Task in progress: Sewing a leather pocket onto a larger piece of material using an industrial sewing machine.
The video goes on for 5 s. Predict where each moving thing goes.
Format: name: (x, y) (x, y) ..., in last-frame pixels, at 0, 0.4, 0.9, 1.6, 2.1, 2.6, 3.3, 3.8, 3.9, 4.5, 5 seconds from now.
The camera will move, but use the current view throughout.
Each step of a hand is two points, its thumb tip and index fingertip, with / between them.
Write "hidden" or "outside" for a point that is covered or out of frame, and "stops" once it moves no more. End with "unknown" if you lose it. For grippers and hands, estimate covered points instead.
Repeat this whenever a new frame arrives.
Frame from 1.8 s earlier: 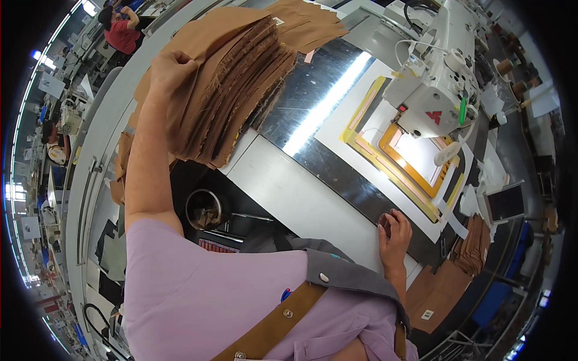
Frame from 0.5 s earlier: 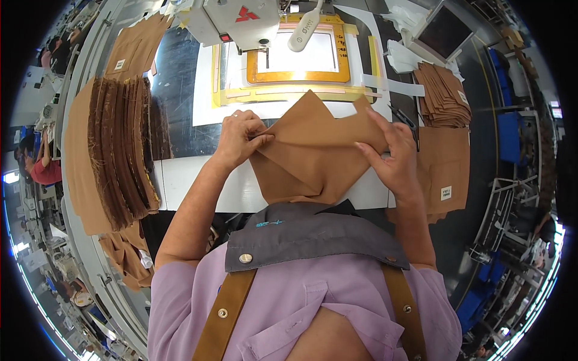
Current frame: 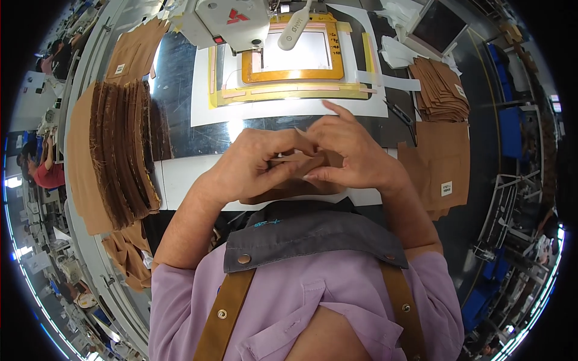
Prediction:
large brown fabric panel: (303, 176) (275, 153) (285, 164) (291, 140) (291, 101) (299, 74) (304, 63) (294, 62) (292, 58) stops
left hand: (302, 164)/(300, 154) (203, 122)/(196, 112) (250, 143)/(256, 133) (239, 91)/(236, 89) (225, 53)/(222, 49) (202, 67)/(199, 61) (236, 105)/(227, 85) (243, 105)/(227, 78) (243, 105)/(227, 78) (246, 114)/(223, 92) (239, 115)/(219, 94)
right hand: (313, 181)/(302, 146) (330, 140)/(342, 134) (346, 149)/(345, 132) (347, 87)/(353, 92) (338, 38)/(344, 43) (333, 18)/(341, 17) (358, 98)/(363, 79) (349, 104)/(357, 79) (352, 103)/(358, 79) (360, 105)/(364, 86) (358, 104)/(361, 89)

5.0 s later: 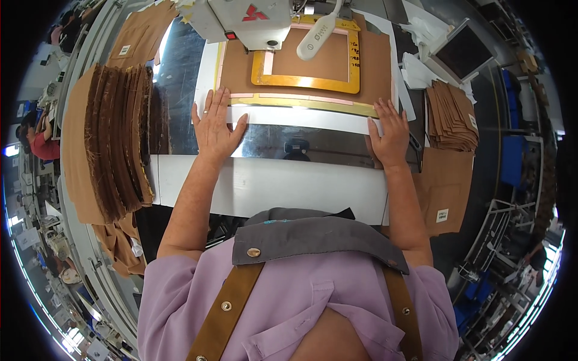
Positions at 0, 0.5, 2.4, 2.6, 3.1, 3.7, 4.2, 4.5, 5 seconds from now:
left hand: (244, 118)/(225, 92) (240, 114)/(227, 89) (227, 122)/(215, 97) (228, 121)/(215, 96) (227, 122)/(210, 97) (234, 120)/(217, 97) stops
right hand: (370, 121)/(375, 105) (372, 121)/(379, 104) (452, 62)/(474, 68) (450, 60)/(473, 66) (449, 59)/(470, 64) unknown

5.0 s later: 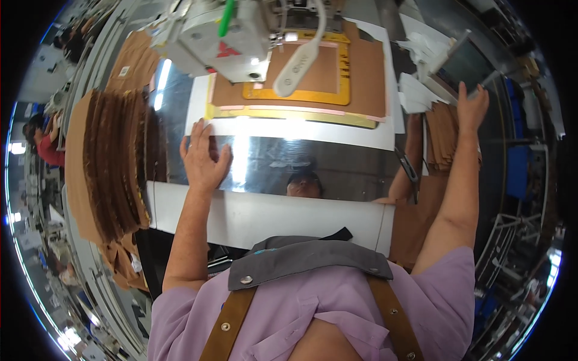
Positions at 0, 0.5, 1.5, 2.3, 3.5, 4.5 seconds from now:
brown pocket piece with white label: (456, 129) (456, 129) (456, 129) (456, 129) (472, 121) (288, 161)
left hand: (224, 148)/(209, 127) (216, 149)/(204, 128) (223, 147)/(208, 127) (223, 148)/(209, 129) (231, 146)/(225, 128) (262, 115)/(261, 113)
right hand: (460, 82)/(478, 84) (451, 80)/(475, 82) (450, 84)/(465, 81) (360, 92)/(361, 83) (477, 138)/(478, 137) (330, 143)/(333, 139)

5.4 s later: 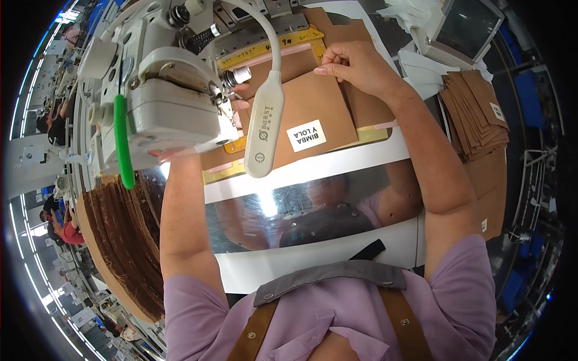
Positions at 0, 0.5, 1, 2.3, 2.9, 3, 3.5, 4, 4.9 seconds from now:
brown pocket piece with white label: (296, 119) (285, 101) (283, 93) (272, 98) (274, 93) (276, 94) (274, 95) stops
left hand: (209, 89)/(203, 85) (225, 86)/(216, 80) (229, 80)/(223, 81) (224, 78)/(222, 76) (233, 90)/(234, 77) (233, 91)/(236, 75) (235, 97)/(225, 86) (234, 103)/(232, 80) (261, 151)/(249, 131)
right hand: (318, 72)/(332, 73) (312, 62)/(318, 59) (311, 52)/(311, 52) (276, 91)/(271, 76) (248, 104)/(247, 82) (245, 105)/(245, 80) (245, 102)/(244, 74) (244, 110)/(240, 94) (257, 124)/(248, 81)

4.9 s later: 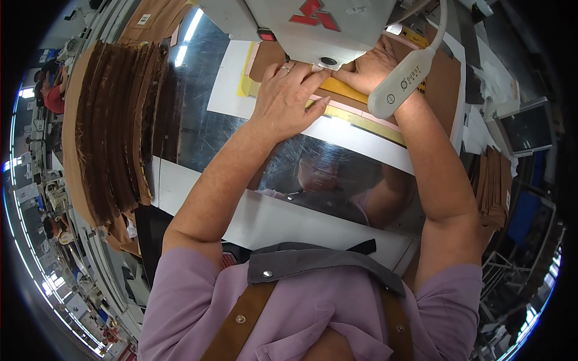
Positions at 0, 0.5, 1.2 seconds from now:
left hand: (324, 99)/(325, 75) (330, 98)/(330, 73) (346, 108)/(332, 76)

